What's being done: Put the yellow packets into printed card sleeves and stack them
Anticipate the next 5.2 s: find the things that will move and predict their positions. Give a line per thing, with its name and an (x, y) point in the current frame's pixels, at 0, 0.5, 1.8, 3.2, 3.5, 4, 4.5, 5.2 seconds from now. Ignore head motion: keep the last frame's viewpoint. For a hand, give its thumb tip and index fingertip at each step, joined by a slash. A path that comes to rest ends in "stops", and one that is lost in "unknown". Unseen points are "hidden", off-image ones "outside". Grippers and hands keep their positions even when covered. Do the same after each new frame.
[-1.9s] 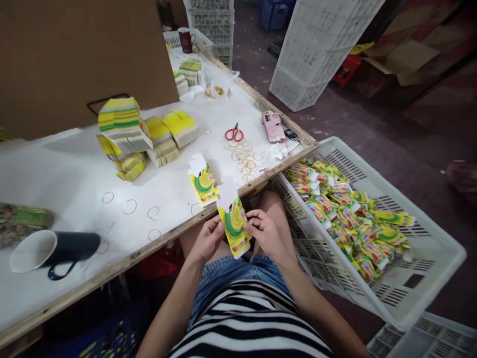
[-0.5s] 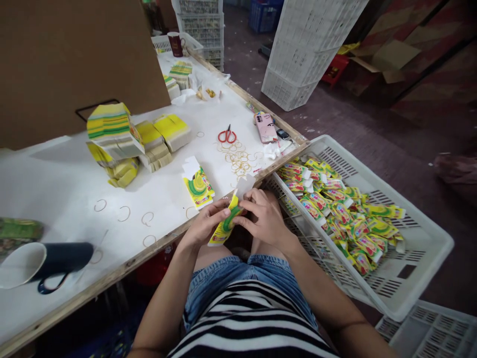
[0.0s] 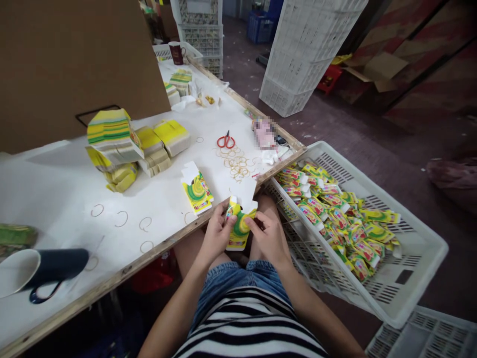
yellow printed card sleeve: (240, 221) (247, 237) (308, 208) hidden hidden hidden hidden hidden
yellow printed card sleeve: hidden hidden hidden (223, 210) (238, 217) (249, 234) (250, 240) (254, 238)
left hand: (238, 214)/(236, 202) (248, 236)/(245, 218) (231, 215)/(227, 197) (217, 215)/(227, 200) (235, 216)/(240, 211) (250, 238)/(244, 217) (250, 238)/(246, 217) (254, 236)/(250, 215)
right hand: (245, 217)/(244, 221) (256, 223)/(252, 222) (314, 207)/(313, 204) (231, 208)/(233, 204) (244, 224)/(246, 222) (257, 227)/(254, 212) (265, 218)/(257, 209) (258, 220)/(255, 214)

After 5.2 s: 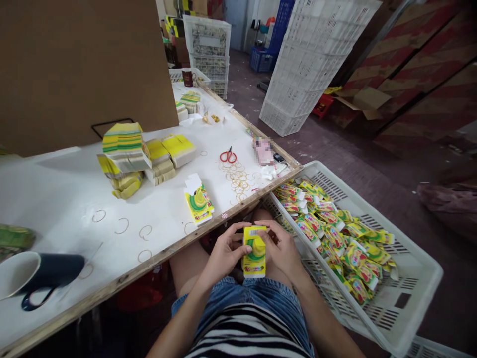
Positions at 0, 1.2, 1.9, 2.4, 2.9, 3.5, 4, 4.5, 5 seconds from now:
small stack of flat printed card sleeves: (198, 200) (188, 206) (191, 210) (211, 221) (216, 237) (227, 231) (196, 198) stops
yellow printed card sleeve: hidden hidden hidden hidden hidden hidden hidden (208, 206) (239, 237)
left hand: (255, 248)/(251, 228) (198, 208)/(192, 207) (195, 213)/(183, 208) (219, 231)/(210, 221) (224, 235)/(213, 234) (218, 236)/(220, 229) (201, 198)/(195, 200) (199, 206)/(200, 199) (238, 233)/(243, 228)
right hand: (259, 233)/(256, 227) (188, 205)/(193, 204) (216, 217)/(217, 225) (236, 196)/(232, 196) (223, 220)/(217, 214) (229, 195)/(230, 200) (204, 209)/(205, 195) (219, 204)/(220, 203) (244, 236)/(244, 231)

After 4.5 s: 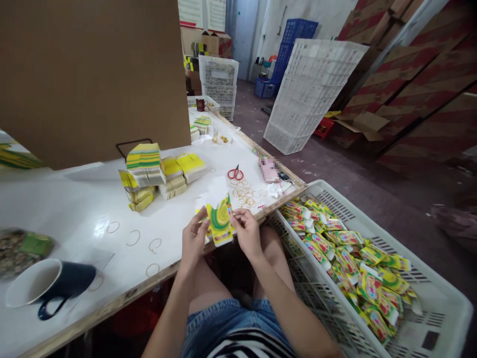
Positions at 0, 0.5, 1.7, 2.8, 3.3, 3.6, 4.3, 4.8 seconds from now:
yellow printed card sleeve: (220, 220) (249, 251) (263, 264) hidden (343, 238) stops
yellow printed card sleeve: hidden hidden hidden (212, 212) (227, 225) (246, 243) (258, 252) (265, 264)
left hand: (211, 219)/(211, 212) (249, 247)/(253, 243) (264, 265)/(265, 245) (222, 230)/(217, 216) (217, 227)/(217, 216) (243, 246)/(248, 233) (258, 257)/(251, 232) (265, 264)/(258, 239)
right hand: (229, 218)/(230, 217) (255, 250)/(254, 246) (269, 255)/(266, 243) (246, 220)/(246, 215) (237, 222)/(239, 221) (249, 239)/(249, 234) (265, 247)/(264, 230) (281, 239)/(277, 236)

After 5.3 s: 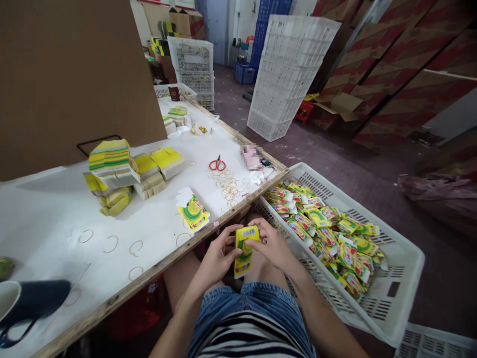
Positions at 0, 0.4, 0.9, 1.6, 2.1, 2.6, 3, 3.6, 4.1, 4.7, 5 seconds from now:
yellow printed card sleeve: hidden hidden (192, 210) (206, 225) (226, 233) (237, 240) (242, 252) (243, 246) (249, 247) hidden hidden
left hand: (245, 251)/(244, 228) (251, 252)/(248, 230) (204, 225)/(198, 212) (198, 226)/(201, 216) (224, 229)/(227, 223) (236, 241)/(228, 220) (240, 252)/(233, 226) (242, 245)/(242, 225) (246, 244)/(245, 225) (204, 223)/(199, 210) (190, 220)/(184, 211)
right hand: (247, 242)/(247, 228) (250, 235)/(245, 225) (247, 213)/(249, 204) (217, 223)/(220, 221) (231, 234)/(230, 234) (243, 234)/(241, 217) (248, 232)/(247, 241) (246, 237)/(244, 225) (254, 229)/(250, 224) (207, 214)/(208, 209) (212, 211)/(213, 209)

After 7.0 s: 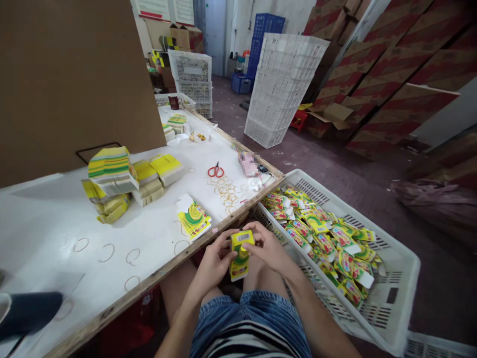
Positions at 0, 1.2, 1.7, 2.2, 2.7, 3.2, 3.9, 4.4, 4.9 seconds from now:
yellow printed card sleeve: hidden (192, 216) (208, 232) (226, 232) (237, 258) (238, 257) (242, 254) (315, 217) (315, 217)
left hand: (240, 253)/(239, 231) (199, 237)/(194, 223) (204, 234)/(211, 223) (222, 234)/(212, 221) (234, 256)/(230, 238) (236, 253)/(235, 232) (241, 251)/(236, 232) (202, 233)/(198, 221) (192, 227)/(190, 218)
right hand: (244, 244)/(244, 233) (202, 218)/(205, 214) (216, 229)/(219, 225) (230, 236)/(232, 235) (242, 238)/(239, 243) (250, 236)/(239, 235) (242, 237)/(239, 231) (234, 213)/(234, 211) (211, 217)/(212, 216)

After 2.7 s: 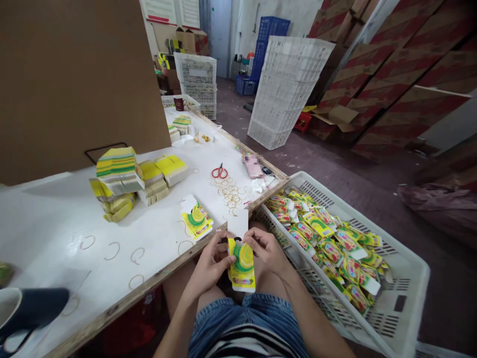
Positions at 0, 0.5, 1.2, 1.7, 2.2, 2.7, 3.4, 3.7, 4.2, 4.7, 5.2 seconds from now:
yellow printed card sleeve: (241, 260) (242, 258) (246, 255) (321, 220) stops
yellow printed card sleeve: hidden hidden hidden (196, 218) (204, 214) (226, 239) (233, 237) (239, 251) (243, 259) (246, 260) (243, 249)
left hand: (239, 257)/(234, 239) (240, 254)/(239, 233) (245, 253)/(241, 233) (205, 233)/(202, 221) (197, 227)/(194, 218) (224, 243)/(229, 226) (232, 239)/(218, 216) (235, 252)/(233, 227) (243, 261)/(236, 243) (243, 260)/(235, 226) (241, 250)/(236, 233)
right hand: (246, 239)/(243, 244) (255, 238)/(244, 237) (246, 239)/(243, 232) (238, 214)/(237, 212) (215, 217)/(216, 216) (228, 239)/(229, 234) (238, 240)/(241, 224) (246, 242)/(237, 237) (247, 240)/(244, 243) (251, 240)/(247, 243) (254, 236)/(249, 228)

